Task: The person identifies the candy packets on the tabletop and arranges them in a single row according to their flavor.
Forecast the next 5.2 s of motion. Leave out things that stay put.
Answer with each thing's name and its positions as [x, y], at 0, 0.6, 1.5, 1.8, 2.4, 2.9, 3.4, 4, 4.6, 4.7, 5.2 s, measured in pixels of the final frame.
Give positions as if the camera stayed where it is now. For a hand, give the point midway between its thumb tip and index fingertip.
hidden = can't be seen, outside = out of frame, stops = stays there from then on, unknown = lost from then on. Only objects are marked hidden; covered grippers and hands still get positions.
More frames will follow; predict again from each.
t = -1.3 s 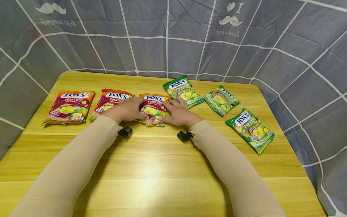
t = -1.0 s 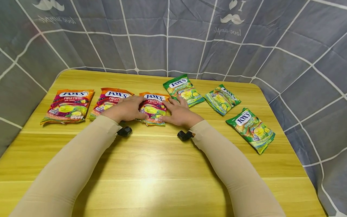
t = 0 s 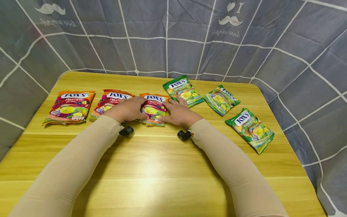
green Fox's candy packet: [183, 92] [183, 92] [183, 92] [183, 93] [181, 93] [185, 97] [187, 111] stops
left hand: [146, 108] [147, 109] [185, 134] [185, 116] [180, 100] [181, 99] [182, 112] [182, 115] stops
right hand: [158, 110] [159, 111] [179, 110] [189, 104] [189, 94] [192, 95] [192, 111] [192, 115] stops

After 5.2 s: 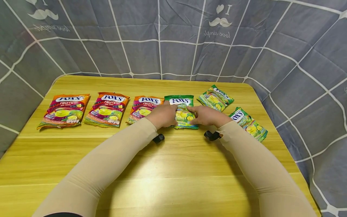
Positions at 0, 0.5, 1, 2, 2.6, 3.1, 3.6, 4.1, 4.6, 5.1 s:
green Fox's candy packet: [215, 99] [215, 99] [215, 99] [215, 99] [215, 99] [217, 100] [217, 101] [216, 104] [215, 105] [210, 111]
left hand: [176, 116] [176, 116] [176, 116] [176, 116] [187, 104] [203, 106] [208, 107] [209, 114] [210, 104] [207, 111]
right hand: [186, 115] [186, 115] [186, 115] [186, 115] [212, 98] [225, 101] [221, 104] [223, 107] [219, 105] [218, 110]

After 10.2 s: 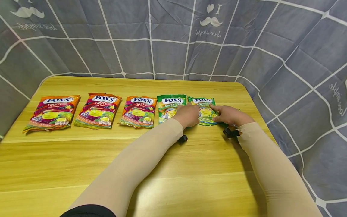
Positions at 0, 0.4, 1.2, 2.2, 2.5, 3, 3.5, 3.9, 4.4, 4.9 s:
left hand: [198, 117] [198, 117] [198, 117] [198, 116] [198, 116] [198, 116] [198, 116] [198, 115] [197, 115] [215, 124]

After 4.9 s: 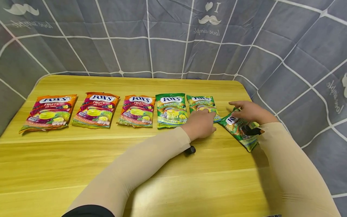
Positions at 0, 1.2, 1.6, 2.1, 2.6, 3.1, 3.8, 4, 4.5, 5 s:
green Fox's candy packet: [241, 130] [249, 131] [251, 123] [233, 106] [230, 109] stops
left hand: [214, 122] [243, 137] [246, 127] [230, 111] [227, 114] unknown
right hand: [229, 110] [251, 123] [256, 113] [240, 101] [234, 110] stops

